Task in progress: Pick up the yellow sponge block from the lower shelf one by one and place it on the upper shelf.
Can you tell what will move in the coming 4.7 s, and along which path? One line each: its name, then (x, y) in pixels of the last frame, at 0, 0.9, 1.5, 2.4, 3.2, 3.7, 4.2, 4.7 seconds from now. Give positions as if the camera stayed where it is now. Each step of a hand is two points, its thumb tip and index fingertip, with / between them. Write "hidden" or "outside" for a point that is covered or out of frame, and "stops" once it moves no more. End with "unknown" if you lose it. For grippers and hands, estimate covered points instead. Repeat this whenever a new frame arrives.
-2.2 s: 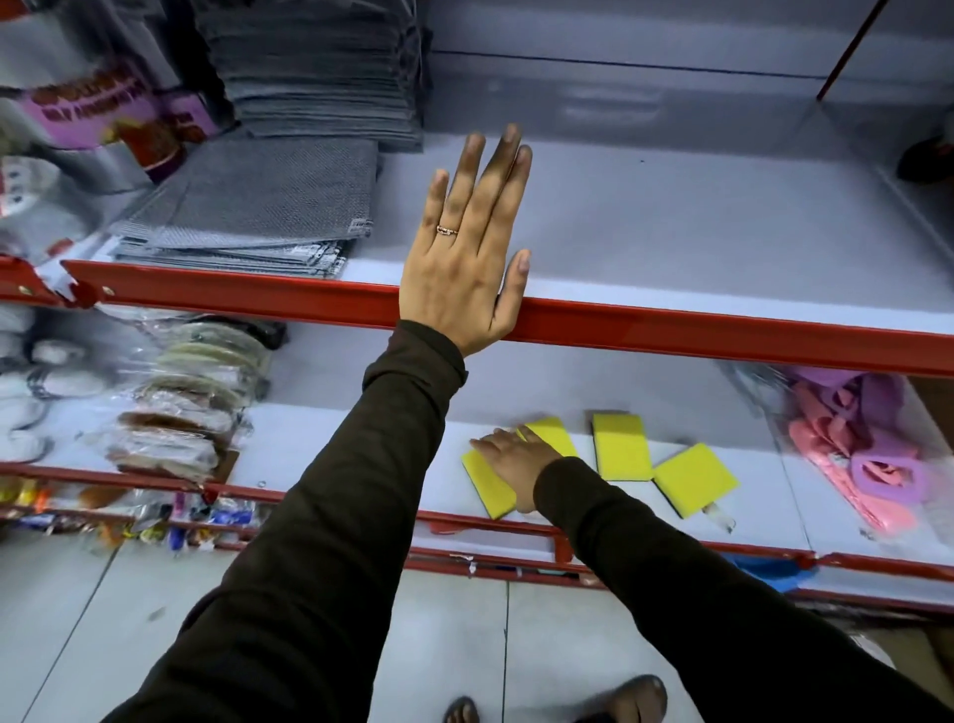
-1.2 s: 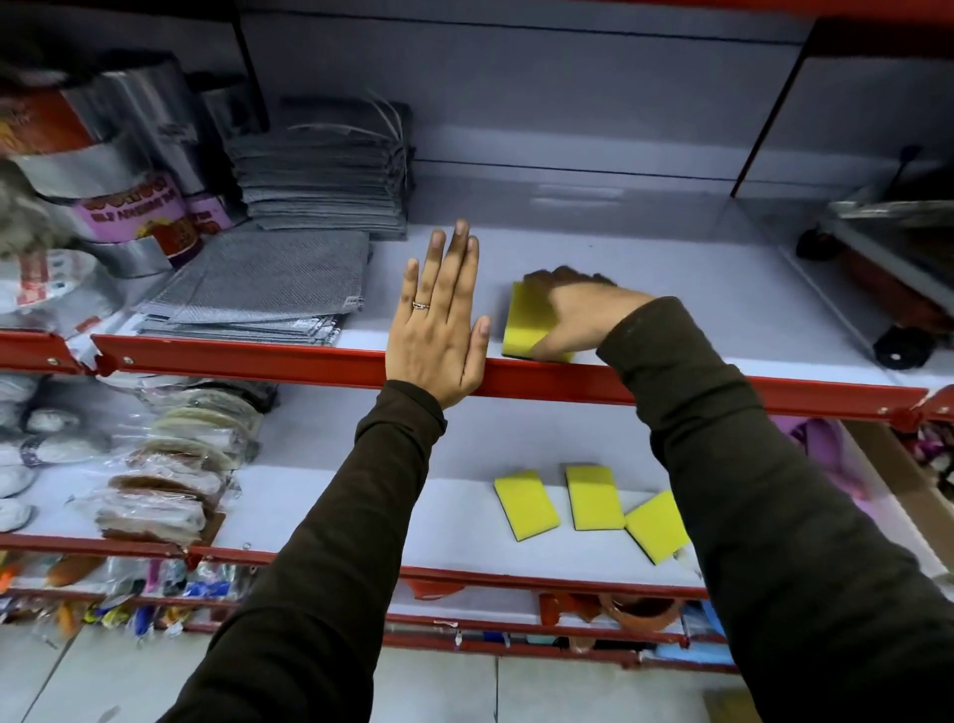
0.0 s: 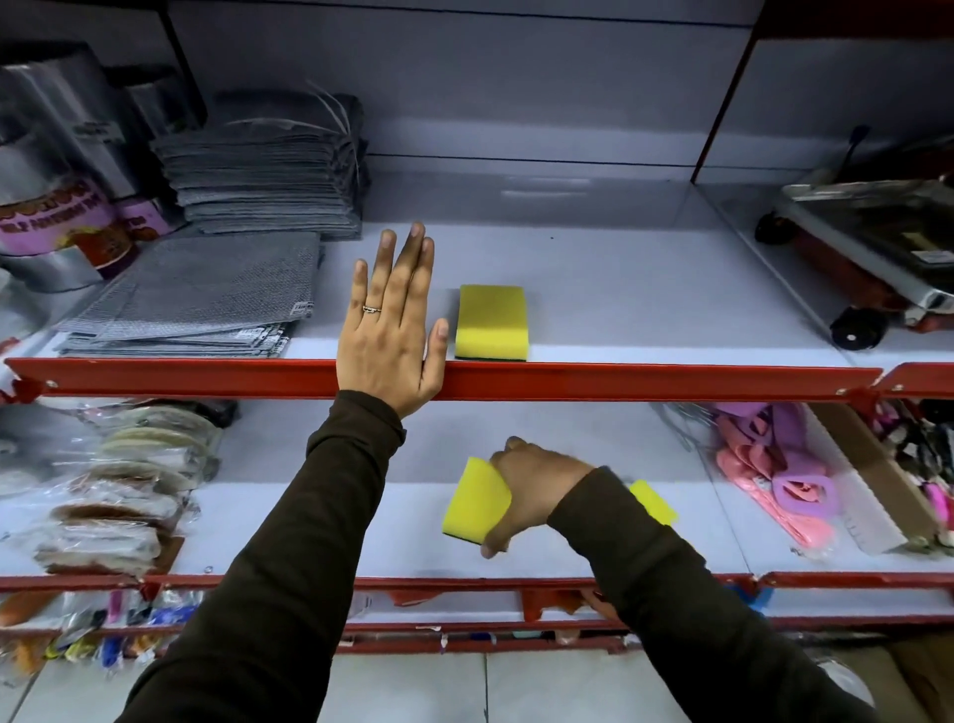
yellow sponge block: (480, 501) (570, 323) stops
yellow sponge block: (566, 491) (566, 491) (562, 495) (649, 314) (634, 289) stops
yellow sponge block: (651, 504) (651, 504) (651, 504) (651, 504) (651, 504) (629, 510) (670, 485) (725, 327)
right hand: (491, 553)/(501, 480) (565, 372)/(550, 312) (579, 529)/(556, 456) (654, 354)/(635, 277) (653, 467)/(659, 446) (611, 542)/(658, 494) (666, 531)/(658, 451) (735, 364)/(715, 292)

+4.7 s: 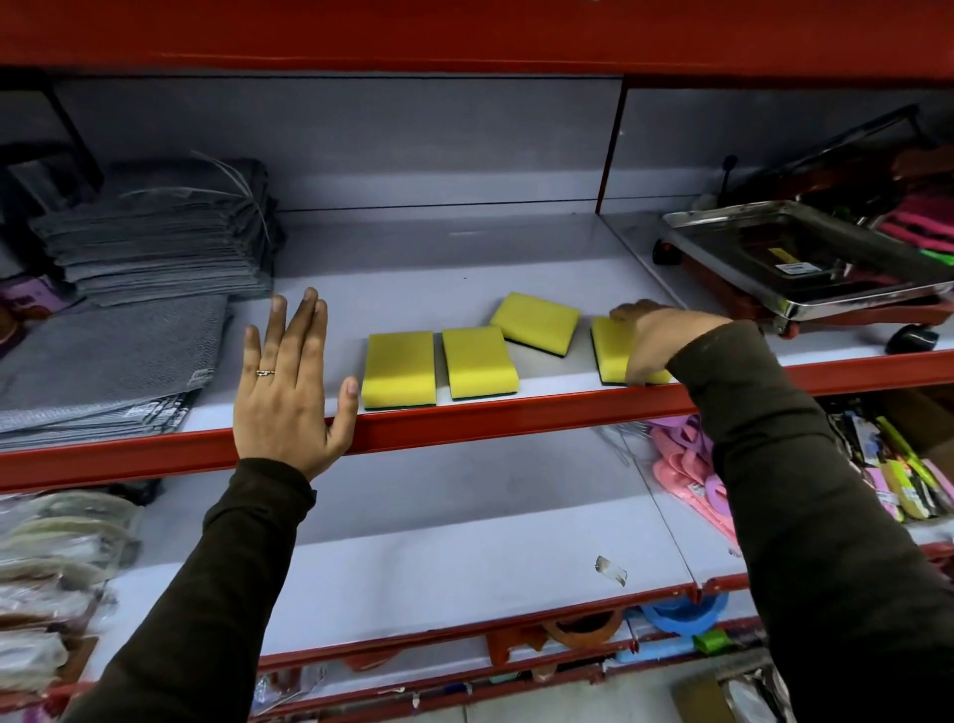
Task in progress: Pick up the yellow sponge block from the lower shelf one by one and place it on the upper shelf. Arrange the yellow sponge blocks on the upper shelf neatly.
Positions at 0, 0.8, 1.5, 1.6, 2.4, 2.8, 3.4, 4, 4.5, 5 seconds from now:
yellow sponge block: (479, 362) (473, 361) (458, 375) stops
yellow sponge block: (535, 322) (535, 322) (535, 322) (535, 322) (546, 334) (537, 361) (526, 366) stops
yellow sponge block: (623, 350) (637, 354) (637, 354) (637, 354) (646, 348) (621, 355) (607, 360) (606, 359) (605, 363) (599, 369)
left hand: (345, 370)/(305, 299) (395, 407)/(401, 372) (385, 396)/(389, 397) (408, 382)/(405, 376) (567, 341)/(552, 362) (555, 359)/(542, 376) (555, 388)/(536, 398) (470, 401)/(446, 379) (447, 401)/(428, 381) (467, 415)/(445, 392)
right hand: (633, 385)/(615, 317) (497, 408)/(474, 371) (481, 434)/(461, 386) (515, 417)/(498, 362) (651, 389)/(627, 348) (635, 404)/(607, 365) (605, 417)/(583, 369) (589, 413)/(563, 372) (593, 415)/(564, 383) (571, 430)/(554, 390)

